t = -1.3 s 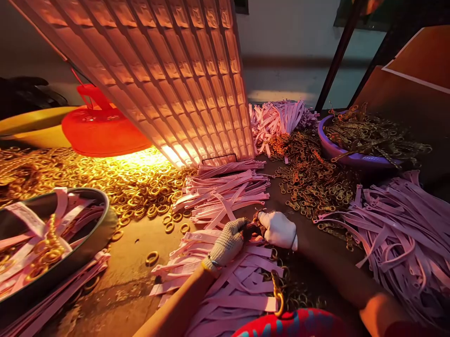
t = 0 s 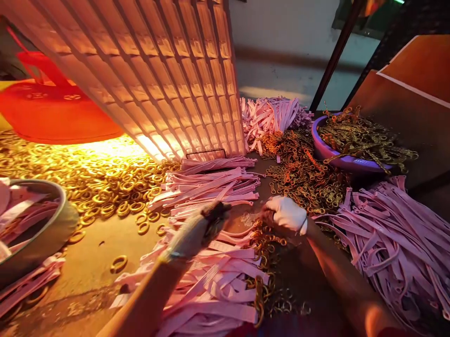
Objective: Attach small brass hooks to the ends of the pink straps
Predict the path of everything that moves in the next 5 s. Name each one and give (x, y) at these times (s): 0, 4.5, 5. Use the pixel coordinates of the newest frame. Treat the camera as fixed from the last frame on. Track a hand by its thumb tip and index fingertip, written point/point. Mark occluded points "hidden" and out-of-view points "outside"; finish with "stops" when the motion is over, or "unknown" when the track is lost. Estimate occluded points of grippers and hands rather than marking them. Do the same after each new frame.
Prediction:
left hand: (222, 204)/(227, 210) (252, 226)/(243, 232) (247, 226)/(243, 232)
right hand: (269, 218)/(270, 217) (252, 219)/(248, 220) (248, 232)/(243, 227)

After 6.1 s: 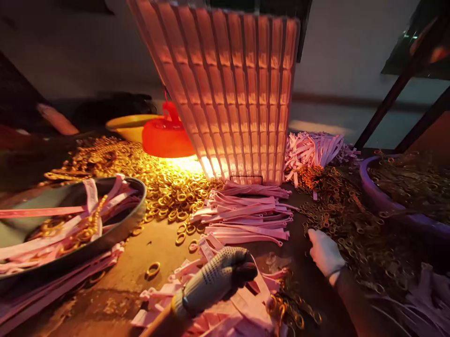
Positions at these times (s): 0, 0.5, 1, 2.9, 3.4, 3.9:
pink strap: (259, 279) (270, 277) (260, 292) hidden hidden hidden
pink strap: hidden hidden hidden (307, 291) (232, 276) (268, 328)
left hand: (259, 268)/(252, 281) (266, 257)/(266, 279) (267, 261)/(259, 286) (271, 281)/(275, 289) (215, 266)/(224, 255) unknown
right hand: (320, 245)/(309, 241) (285, 254)/(272, 241) unknown

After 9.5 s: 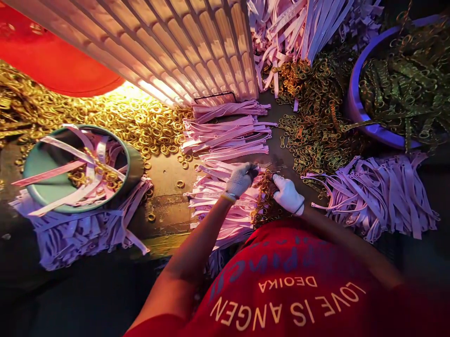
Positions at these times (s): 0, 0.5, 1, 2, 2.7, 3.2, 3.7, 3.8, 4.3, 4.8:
left hand: (256, 171)/(256, 173) (250, 206)/(246, 215) (258, 223)/(255, 231) (221, 194)/(225, 190) (259, 213)/(264, 206) (257, 214)/(260, 213) (265, 228)/(260, 234) (265, 230)/(257, 235) (269, 226)/(263, 231) (249, 218)/(246, 220)
right hand: (271, 187)/(265, 181) (264, 213)/(261, 206) (269, 222)/(264, 216) (273, 192)/(274, 188) (288, 177)/(288, 173) (275, 207)/(268, 203) unknown

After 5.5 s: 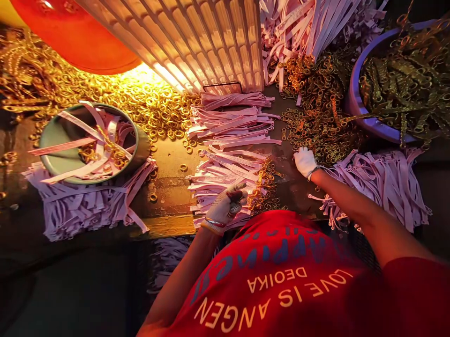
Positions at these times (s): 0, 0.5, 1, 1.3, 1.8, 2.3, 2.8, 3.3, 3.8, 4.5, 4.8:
small brass hook: hidden (284, 168) (257, 190) (251, 190) hidden hidden hidden hidden hidden hidden hidden
left hand: (243, 193)/(245, 187) (243, 194)/(240, 200) (249, 197)/(251, 194) (247, 196)/(249, 191) (254, 194)/(259, 195) (251, 193)/(255, 191) (250, 193)/(252, 192) (259, 202)/(260, 205) (263, 197)/(261, 202) (260, 206)/(260, 208) (255, 210)/(261, 211)
right hand: (299, 157)/(298, 157) (285, 169)/(284, 167) (265, 194)/(258, 188) (262, 197)/(254, 189) (265, 195)/(259, 188) (259, 200)/(260, 192) (271, 203)/(265, 199) (269, 204)/(266, 198) (264, 192)/(262, 187) (273, 209)/(267, 201) (272, 211)/(268, 206)

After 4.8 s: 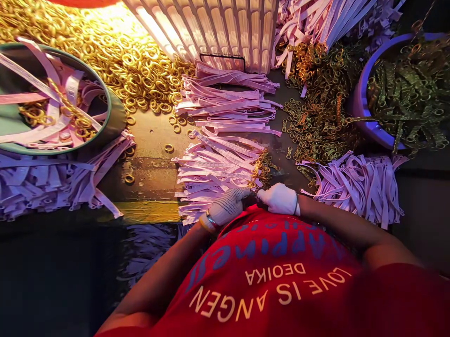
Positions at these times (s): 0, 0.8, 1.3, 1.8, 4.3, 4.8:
left hand: (250, 202)/(256, 204) (224, 188)/(231, 179) (250, 196)/(261, 185) (259, 191)/(253, 194) (248, 174)/(244, 182) (245, 184)/(236, 190)
right hand: (267, 204)/(262, 199) (264, 195)/(261, 193) (273, 192)/(265, 191) (260, 190)/(250, 183) (256, 182)/(251, 177) (253, 190)/(249, 183)

